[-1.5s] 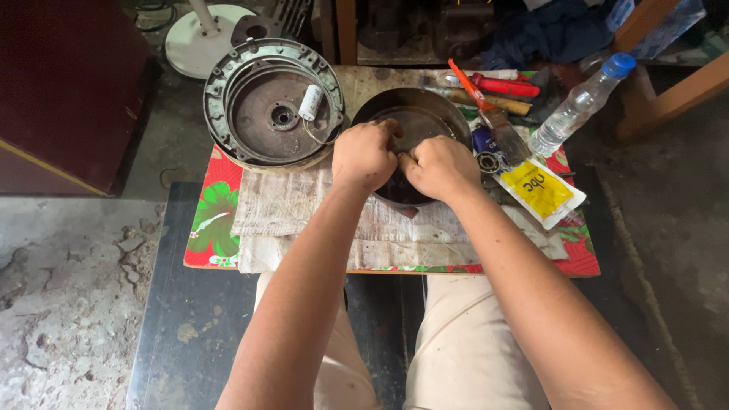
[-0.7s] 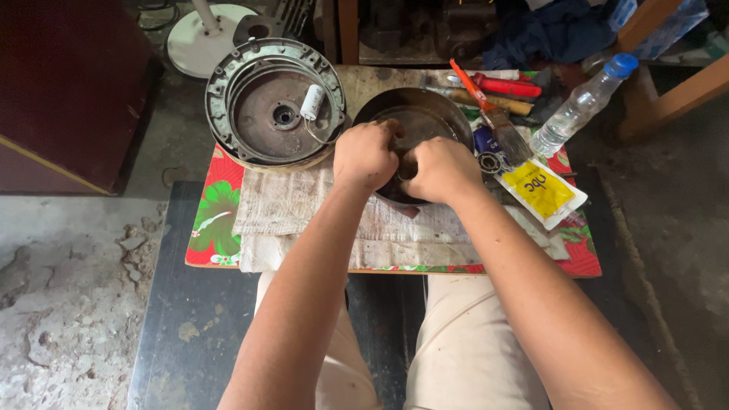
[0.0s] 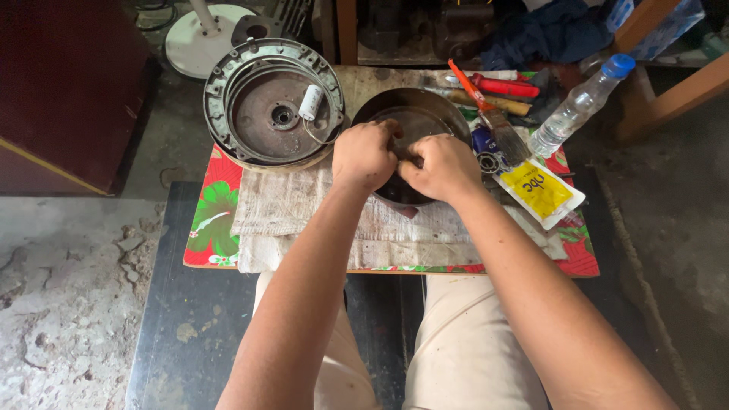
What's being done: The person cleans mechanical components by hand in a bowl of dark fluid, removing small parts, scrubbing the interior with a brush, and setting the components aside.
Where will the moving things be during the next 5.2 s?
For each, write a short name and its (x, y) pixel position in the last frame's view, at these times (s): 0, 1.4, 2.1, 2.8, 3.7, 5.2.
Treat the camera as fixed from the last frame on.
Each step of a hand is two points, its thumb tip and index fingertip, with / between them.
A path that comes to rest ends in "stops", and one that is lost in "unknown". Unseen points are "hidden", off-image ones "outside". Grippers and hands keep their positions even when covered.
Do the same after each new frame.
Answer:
small steel ball bearing: (404, 154) (413, 133) (418, 138) (418, 145) (419, 148) (404, 153)
left hand: (386, 153)/(396, 133) (412, 154)/(407, 116) (395, 160)/(411, 121) (411, 160)/(420, 128) (410, 164)/(419, 132) (393, 178)/(393, 161)
right hand: (400, 167)/(411, 158) (424, 124)/(428, 126) (419, 137)/(442, 106) (420, 144)/(436, 112) (421, 147)/(438, 116) (416, 151)/(415, 136)

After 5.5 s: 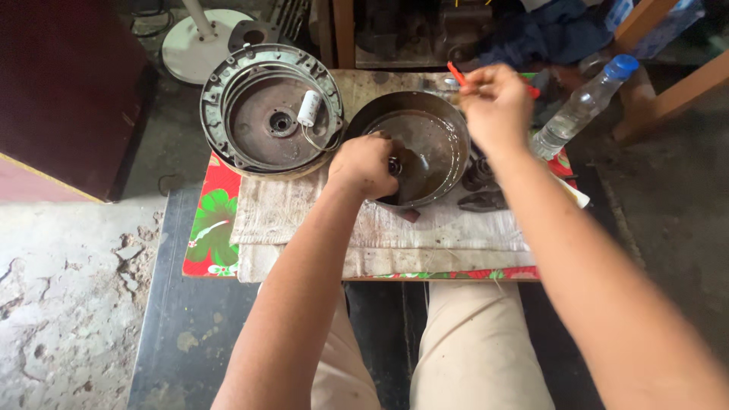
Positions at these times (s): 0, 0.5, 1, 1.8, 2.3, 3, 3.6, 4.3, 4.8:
small steel ball bearing: (393, 166) (393, 164) (395, 164) (391, 154) hidden hidden hidden (390, 148) (392, 153)
orange-handled paintbrush: (474, 95) (486, 107) (459, 98) (434, 112) (434, 118) (444, 112) (445, 117) (445, 111) (421, 117)
left hand: (390, 180)/(402, 157) (393, 178)/(402, 160) (392, 180)/(392, 160) (393, 164)/(385, 132) (395, 170)/(388, 137) (396, 166)/(387, 137) (395, 167)/(387, 138) (393, 160)/(385, 132) (397, 168)/(387, 139)
right hand: (463, 94)/(469, 78) (483, 122)/(505, 88) (423, 118)/(443, 97) (414, 138)/(433, 106) (414, 141)/(431, 113) (432, 132)/(440, 86) (434, 128)/(432, 110) (424, 124)/(439, 106) (403, 135)/(423, 113)

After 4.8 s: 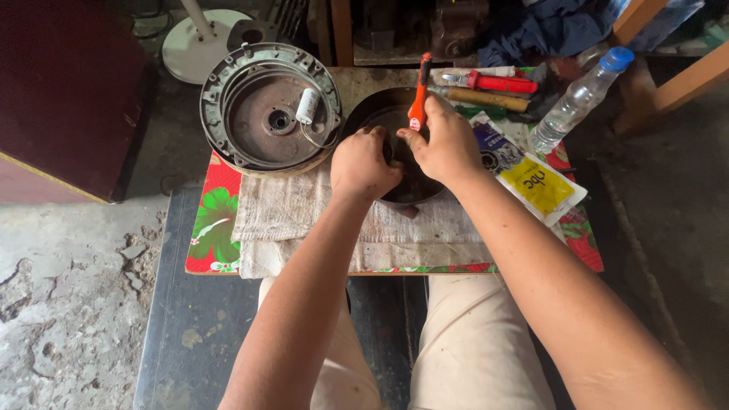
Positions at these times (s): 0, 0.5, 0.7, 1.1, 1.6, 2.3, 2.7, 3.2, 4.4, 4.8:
orange-handled paintbrush: (417, 114) (411, 112) (408, 112) (439, 99) (440, 110) (431, 113) (435, 119) (438, 121) (427, 111) (421, 120)
left hand: (394, 165)/(384, 136) (393, 163)/(385, 137) (392, 163)/(385, 138) (395, 168)/(388, 130) (396, 179)/(384, 159) (381, 169)/(387, 143) (379, 168)/(382, 156) stops
right hand: (399, 132)/(418, 110) (422, 155)/(423, 113) (417, 157)/(419, 117) (414, 129)/(434, 94) (412, 134)/(430, 115) (408, 145)/(422, 121) (406, 154)/(404, 128) (405, 154)/(403, 132) (399, 142)/(399, 123) (402, 157)/(394, 137)

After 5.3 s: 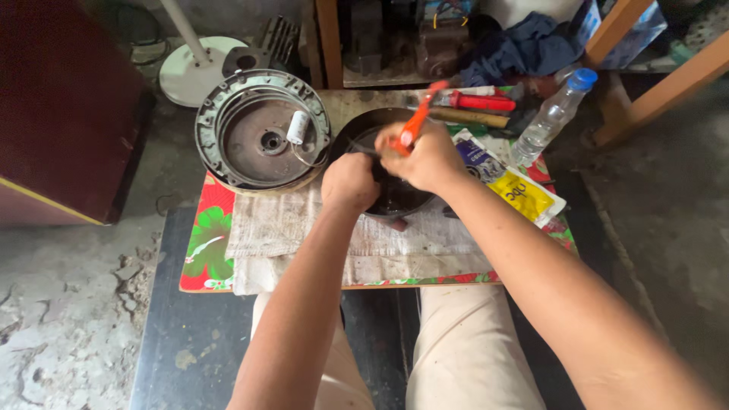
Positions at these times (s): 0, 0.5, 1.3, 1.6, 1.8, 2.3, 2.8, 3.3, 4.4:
small steel ball bearing: hidden (379, 175) (381, 169) (375, 170) hidden hidden hidden (381, 175) (370, 153)
orange-handled paintbrush: (408, 134) (416, 119) (452, 116) (412, 126) (406, 133) (397, 138) (411, 129) (414, 122) (409, 135)
left hand: (373, 183)/(371, 171) (375, 186)/(371, 174) (379, 184)/(377, 168) (374, 180)/(378, 160) (371, 183)/(372, 166) (375, 189)/(372, 173) (375, 189)/(370, 175) (375, 188)/(371, 176) (375, 166)/(363, 138)
right hand: (388, 158)/(387, 143) (396, 155)/(395, 137) (407, 131)/(417, 115) (396, 158)/(398, 143) (386, 164)/(387, 143) (388, 159)/(384, 142) (387, 151)/(389, 135) (391, 148)/(394, 131) (396, 161)/(396, 147)

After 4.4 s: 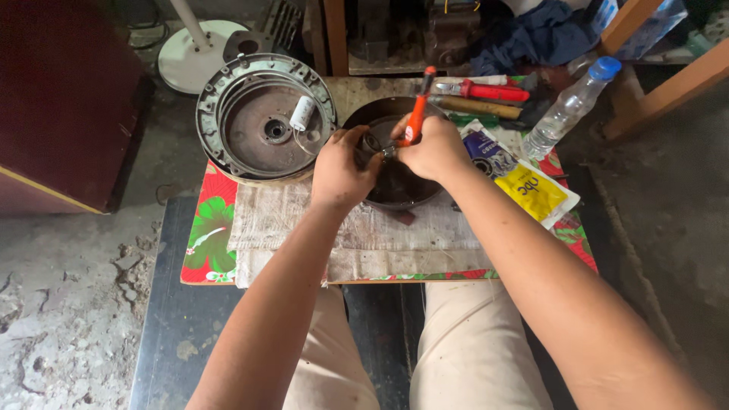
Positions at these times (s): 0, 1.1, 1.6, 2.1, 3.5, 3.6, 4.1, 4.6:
small steel ball bearing: (374, 143) (378, 156) (384, 160) (390, 164) (388, 166) (385, 165) stops
orange-handled paintbrush: (413, 125) (442, 126) (428, 128) (433, 115) (426, 118) (417, 135) (436, 112) (430, 120)
left hand: (378, 158)/(366, 128) (372, 179)/(374, 152) (385, 180)/(378, 168) (383, 180)/(380, 167) stops
right hand: (400, 153)/(400, 138) (412, 137)/(415, 126) (405, 138)/(405, 131) (408, 138)/(406, 130) (401, 140)/(409, 108) (406, 151)/(408, 122) (410, 124)/(417, 109) (409, 131)/(410, 121)

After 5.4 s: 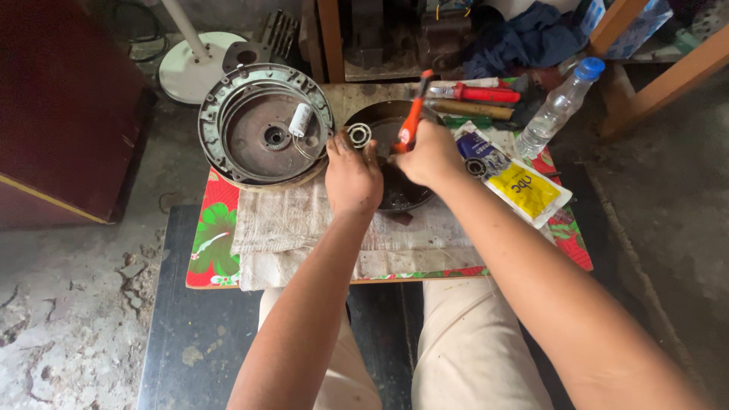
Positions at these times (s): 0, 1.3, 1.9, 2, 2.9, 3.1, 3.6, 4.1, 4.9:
small steel ball bearing: (359, 136) (373, 143) (387, 164) stops
orange-handled paintbrush: (407, 130) (464, 106) (420, 130) (424, 124) (425, 124) (422, 128) (420, 131) (412, 131) (412, 132)
left hand: (371, 140)/(341, 126) (379, 155)/(359, 136) (377, 177)/(378, 167) (378, 177)/(378, 165) (376, 175)/(373, 169) (372, 176)/(374, 172) (381, 177)/(374, 169) stops
right hand: (392, 160)/(409, 138) (425, 124)/(434, 104) (406, 147)/(404, 135) (406, 142)/(403, 131) (400, 148)/(395, 136) (402, 148)/(394, 139) (400, 147)/(397, 138) (401, 156)/(393, 150) (398, 159)/(391, 150)

